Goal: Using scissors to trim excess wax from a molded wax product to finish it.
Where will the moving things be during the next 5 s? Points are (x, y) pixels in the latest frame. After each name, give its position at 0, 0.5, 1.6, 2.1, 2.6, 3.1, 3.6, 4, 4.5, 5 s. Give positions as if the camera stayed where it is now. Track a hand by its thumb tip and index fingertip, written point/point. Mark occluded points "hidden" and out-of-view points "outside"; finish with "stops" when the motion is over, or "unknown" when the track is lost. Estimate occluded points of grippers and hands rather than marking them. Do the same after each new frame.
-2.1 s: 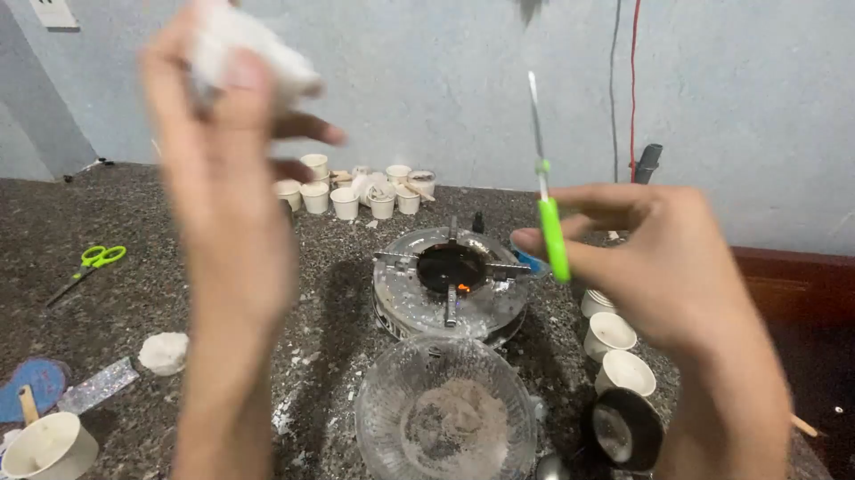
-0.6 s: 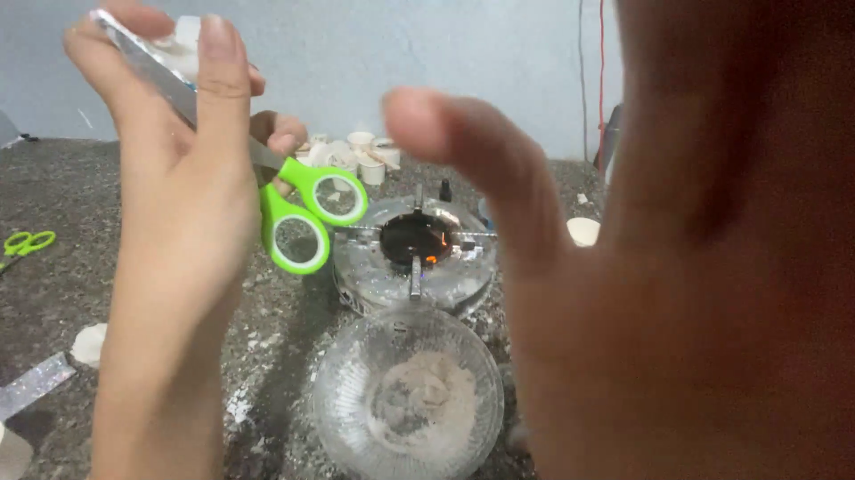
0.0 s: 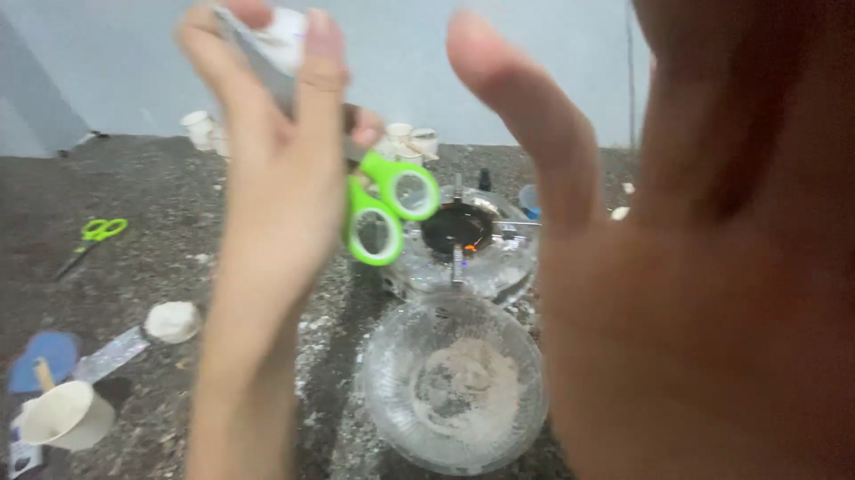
white molded wax piece: (278, 40) (339, 60) (364, 115) (261, 12) (145, 67) (249, 86) (364, 122) (384, 146) (404, 172) (413, 193)
large green-handled scissors: (341, 144) (381, 174) (515, 182) (542, 120) (591, 91) (541, 134) (479, 181) (478, 209) (497, 232) (515, 247)
left hand: (318, 18)/(284, 24) (379, 52)/(340, 51) (382, 102)/(395, 89) (315, 25)/outside (58, 29)/(160, 33) (226, 62)/(259, 39) (374, 114)/(400, 80) (427, 177)/(425, 120) (446, 213)/(444, 158) (467, 243)/(452, 192)
right hand: (410, 274)/(449, 138) (395, 274)/(431, 285) (524, 255)/(543, 279) (546, 202)/(545, 150) (584, 174)/(593, 119) (558, 207)/(539, 135) (513, 237)/(496, 197) (519, 261)/(495, 223) (530, 278)/(521, 243) (557, 290)/(538, 259)

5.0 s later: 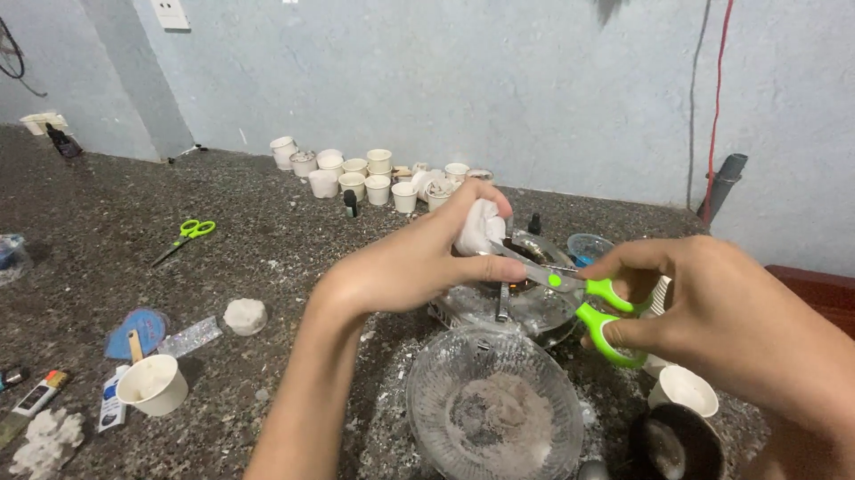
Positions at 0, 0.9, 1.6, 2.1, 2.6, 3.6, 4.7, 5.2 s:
white molded wax piece: (481, 227) (477, 225) (487, 226) (495, 217) (491, 213) (494, 208) (508, 195) (507, 204)
large green-handled scissors: (564, 285) (565, 288) (560, 283) (567, 270) (564, 275) (563, 267) (568, 263) (576, 259)
left hand: (525, 274)/(513, 229) (508, 287)/(510, 225) (525, 283)/(518, 229) (531, 256)/(531, 221) (529, 263)/(522, 209) (516, 248)/(524, 201) (558, 250)/(539, 188) (545, 226)/(538, 196)
right hand: (601, 330)/(585, 300) (587, 334)/(585, 323) (587, 329)/(579, 304) (596, 308)/(588, 290) (589, 327)/(584, 296) (599, 326)/(581, 280) (581, 325)/(584, 278) (599, 313)/(590, 303)

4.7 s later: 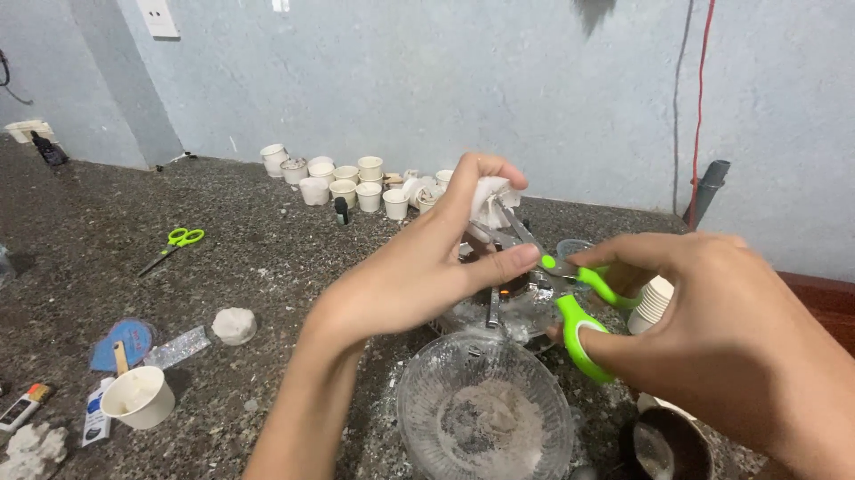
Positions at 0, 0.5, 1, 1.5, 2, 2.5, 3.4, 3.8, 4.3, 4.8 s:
white molded wax piece: (493, 204) (493, 212) (499, 217) (506, 222) (496, 210) (489, 225) (515, 237) (516, 242) (496, 245) (489, 252)
large green-handled scissors: (554, 269) (562, 266) (561, 274) (577, 274) (567, 265) (559, 282) (567, 294) (568, 298) (567, 306) (579, 324)
left hand: (542, 258)/(524, 197) (531, 234)/(524, 205) (548, 264)/(530, 210) (548, 262)/(538, 220) (556, 252)/(524, 198) (545, 294)/(522, 222) (558, 285)/(544, 241) (553, 283)/(546, 253) (547, 288)/(526, 258) (549, 307)/(512, 279)
right hand: (568, 331)/(570, 284) (585, 319)/(577, 309) (582, 338)/(580, 283) (601, 328)/(589, 260) (590, 313)/(582, 276) (582, 350)/(572, 272) (568, 363)/(576, 309) (583, 365)/(572, 323) (600, 362)/(562, 340) (607, 364)/(571, 344)

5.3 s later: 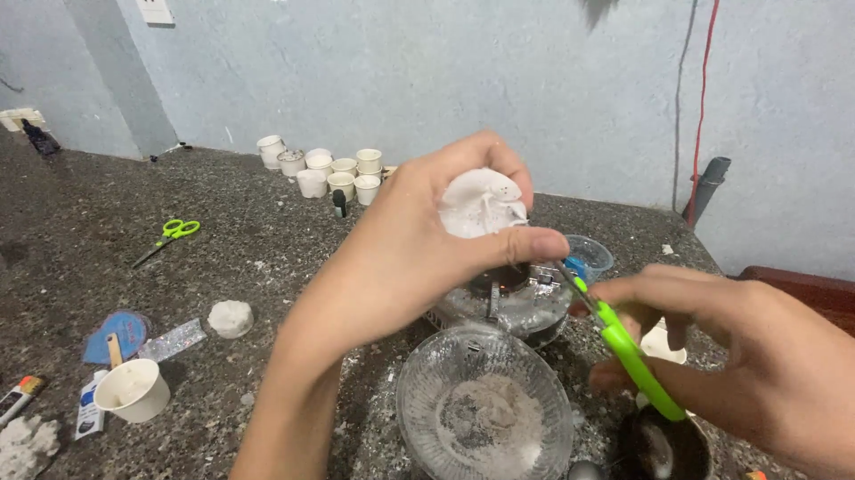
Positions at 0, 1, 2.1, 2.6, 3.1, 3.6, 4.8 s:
white molded wax piece: (481, 204) (518, 219) (521, 191) (523, 185) (501, 174) (483, 176) (457, 170)
large green-handled scissors: (588, 300) (591, 281) (581, 267) (582, 259) (573, 255) (572, 264) (575, 254)
left hand: (566, 247)/(528, 217) (552, 260)/(544, 222) (584, 239)/(537, 182) (581, 237)/(546, 176) (554, 219)/(521, 165) (561, 233)/(513, 177) (449, 137)/(481, 159)
right hand: (598, 377)/(580, 320) (614, 343)/(589, 309) (589, 319)/(600, 279) (604, 332)/(603, 248) (597, 308)/(587, 261) (593, 324)/(579, 280) (612, 302)/(582, 254)

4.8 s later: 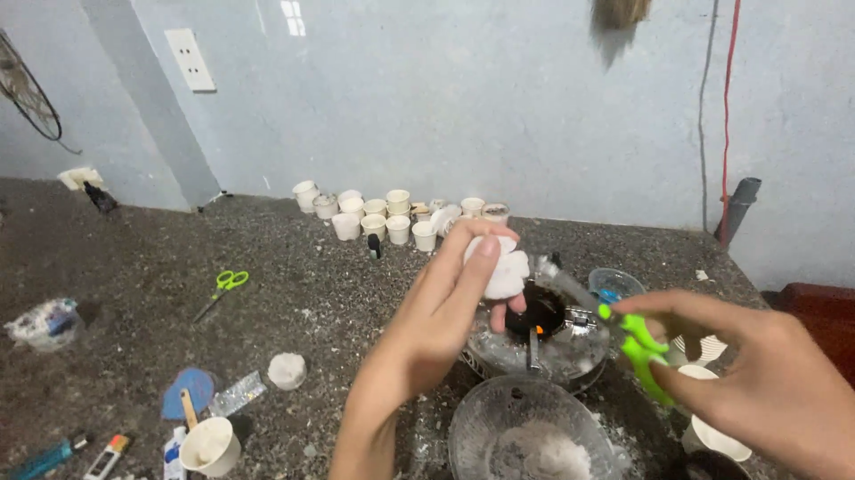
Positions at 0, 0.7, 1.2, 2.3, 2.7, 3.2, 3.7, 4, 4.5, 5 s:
white molded wax piece: (500, 267) (506, 262) (509, 277) (349, 211) (286, 220) (495, 295) (528, 328) (533, 334) (522, 339) (512, 332)
large green-handled scissors: (609, 316) (589, 337) (585, 346) (665, 320) (657, 320) (609, 352) (605, 376) (615, 385) (618, 401) (618, 400)
left hand: (493, 244)/(520, 251) (516, 249)/(527, 245) (548, 298)/(526, 257) (380, 218)/(349, 185) (304, 205)/(296, 201) (511, 334)/(515, 285) (557, 371)/(547, 323) (562, 382)/(558, 331) (521, 382)/(550, 334) (526, 378)/(539, 327)
right hand: (649, 364)/(616, 316) (626, 394)/(603, 343) (627, 389)/(598, 345) (685, 367)/(674, 335) (686, 363)/(661, 338) (631, 401)/(620, 365) (643, 419)/(614, 380) (664, 427)/(624, 392) (665, 441)/(633, 402) (663, 447)/(631, 412)

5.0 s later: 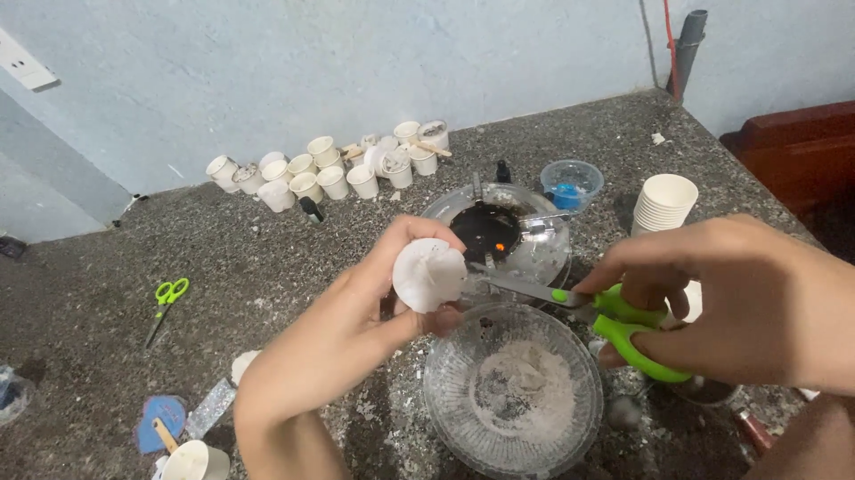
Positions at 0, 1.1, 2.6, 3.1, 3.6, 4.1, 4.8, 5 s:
white molded wax piece: (429, 275) (448, 268) (448, 240) (454, 250) (449, 248) (442, 252) (451, 251) (451, 260)
large green-handled scissors: (570, 301) (562, 298) (539, 285) (553, 291) (562, 294) (558, 300) (548, 306) (557, 312)
left hand: (455, 320)/(457, 260) (509, 304)/(486, 263) (509, 276)/(471, 233) (524, 285)/(480, 246) (517, 279)/(490, 239) (508, 295)/(471, 238) (515, 286)/(481, 243) (513, 289)/(489, 252)
right hand: (621, 335)/(585, 310) (608, 339)/(571, 307) (558, 342)/(552, 294) (588, 336)/(564, 303) (607, 333)/(576, 296) (595, 364)/(572, 313) (577, 367)/(564, 318) (609, 353)/(576, 316)

